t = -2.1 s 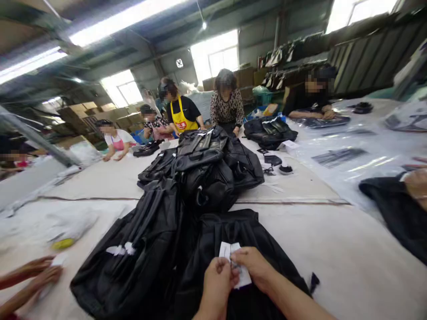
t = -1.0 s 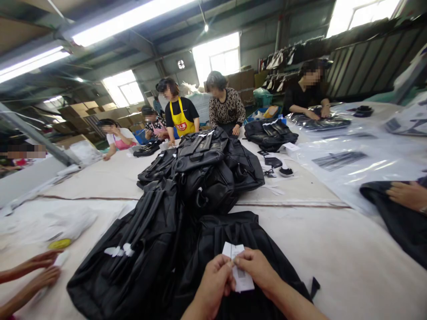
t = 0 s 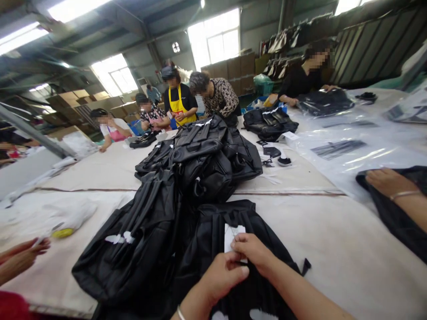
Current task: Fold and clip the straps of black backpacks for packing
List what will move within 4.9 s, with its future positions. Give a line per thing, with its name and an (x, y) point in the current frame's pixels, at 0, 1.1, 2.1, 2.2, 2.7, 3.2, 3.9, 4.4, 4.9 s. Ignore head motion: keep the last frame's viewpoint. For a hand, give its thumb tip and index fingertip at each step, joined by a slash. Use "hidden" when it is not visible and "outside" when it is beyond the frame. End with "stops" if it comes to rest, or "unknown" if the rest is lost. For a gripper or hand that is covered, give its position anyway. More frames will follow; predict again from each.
black backpack: (234, 267) (228, 290) (340, 271) (360, 271) (372, 272) (366, 276) (352, 260) (318, 250) (298, 242)
white paper hang tags: (234, 239) (236, 195) hidden hidden hidden hidden hidden hidden hidden
left hand: (249, 268)/(252, 259) (181, 297)/(171, 291) (241, 247)/(231, 242) (249, 256)/(239, 248) (283, 267)/(282, 272) (262, 251)/(268, 254) (268, 262)/(268, 272) (250, 275)/(243, 280) (243, 259)/(242, 264)
right hand: (232, 242)/(236, 247) (283, 269)/(283, 265) (366, 236)/(361, 224) (374, 246)/(360, 237) (354, 251)/(336, 243) (367, 236)/(356, 228) (364, 252)/(344, 242) (361, 255)/(358, 250) (342, 254)/(344, 258)

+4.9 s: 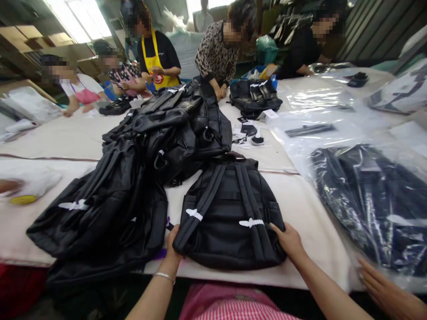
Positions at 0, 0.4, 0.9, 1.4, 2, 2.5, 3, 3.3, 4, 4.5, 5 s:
black backpack: (228, 213) (230, 217) (225, 220) (224, 215) (229, 210) (229, 211) (240, 212) (232, 217) (229, 213) (233, 213) (229, 214)
left hand: (188, 226)/(187, 230) (204, 280)/(208, 260) (194, 261)/(206, 257) (198, 240)/(202, 241) (207, 248)/(213, 239) (202, 238)/(218, 232) unknown
right hand: (271, 223)/(274, 226) (269, 274)/(263, 254) (254, 274)/(243, 258) (247, 259)/(246, 256) (250, 249)/(246, 245) (208, 264)/(213, 247) (214, 270)/(217, 258) (213, 275)/(221, 258) (217, 268)/(215, 257) (254, 262)/(257, 256) (250, 271)/(249, 259)

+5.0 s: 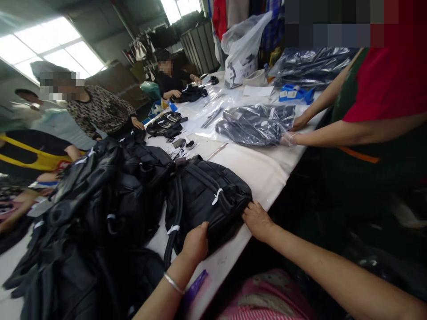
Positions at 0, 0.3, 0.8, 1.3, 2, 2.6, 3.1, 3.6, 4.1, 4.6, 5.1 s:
left hand: (205, 235)/(209, 224) (205, 232)/(209, 227) (200, 250)/(201, 230) (187, 252)/(194, 248) (200, 251)/(201, 239) (213, 247)/(213, 227) (219, 256)/(217, 233) (193, 243)/(200, 233) (185, 252)/(193, 238) (195, 240)/(200, 235) unknown
right hand: (244, 220)/(239, 215) (215, 253)/(213, 238) (208, 254)/(202, 246) (209, 266)/(197, 252) (210, 264)/(204, 262) (209, 275)/(199, 271) (241, 222)/(232, 209) (232, 209)/(233, 213) (232, 217)/(225, 211) (228, 213)/(220, 213) (223, 214)/(222, 215)

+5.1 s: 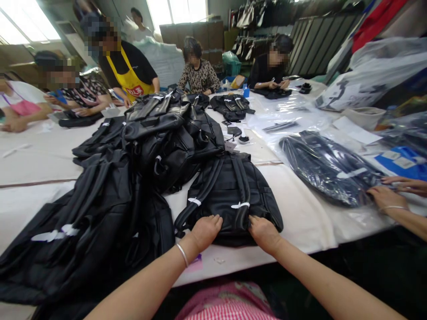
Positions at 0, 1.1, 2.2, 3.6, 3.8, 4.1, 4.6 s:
black backpack: (230, 199) (231, 198) (227, 206) (233, 178) (231, 176) (232, 169) (234, 173)
right hand: (250, 227)/(247, 226) (242, 235)/(231, 223) (260, 237)/(248, 228) (246, 158)/(247, 154) (245, 157)/(243, 158) (246, 154)/(245, 155) (244, 156)/(248, 148)

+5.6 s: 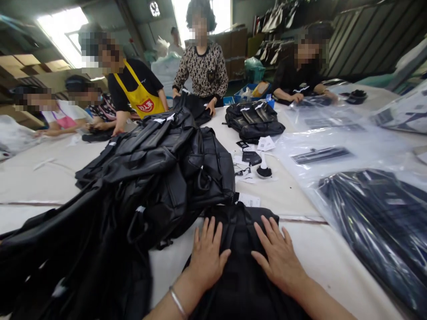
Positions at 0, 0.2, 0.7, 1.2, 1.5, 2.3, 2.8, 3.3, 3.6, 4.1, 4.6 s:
black backpack: (242, 271) (246, 299) outside outside outside outside outside outside outside outside outside
left hand: (229, 260)/(225, 231) outside/(248, 309) outside outside outside outside outside outside outside outside unknown
right hand: (256, 256)/(255, 231) (262, 306)/(253, 275) outside outside outside outside outside outside outside outside outside

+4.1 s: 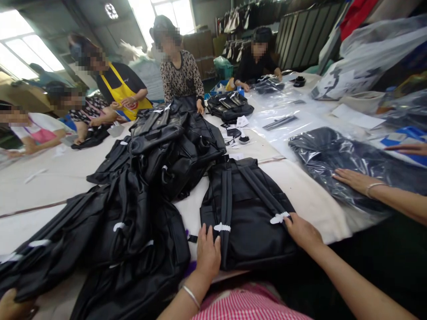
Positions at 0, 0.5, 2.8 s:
right hand: (285, 218)/(288, 220) (281, 219)/(283, 213) (298, 225)/(294, 224)

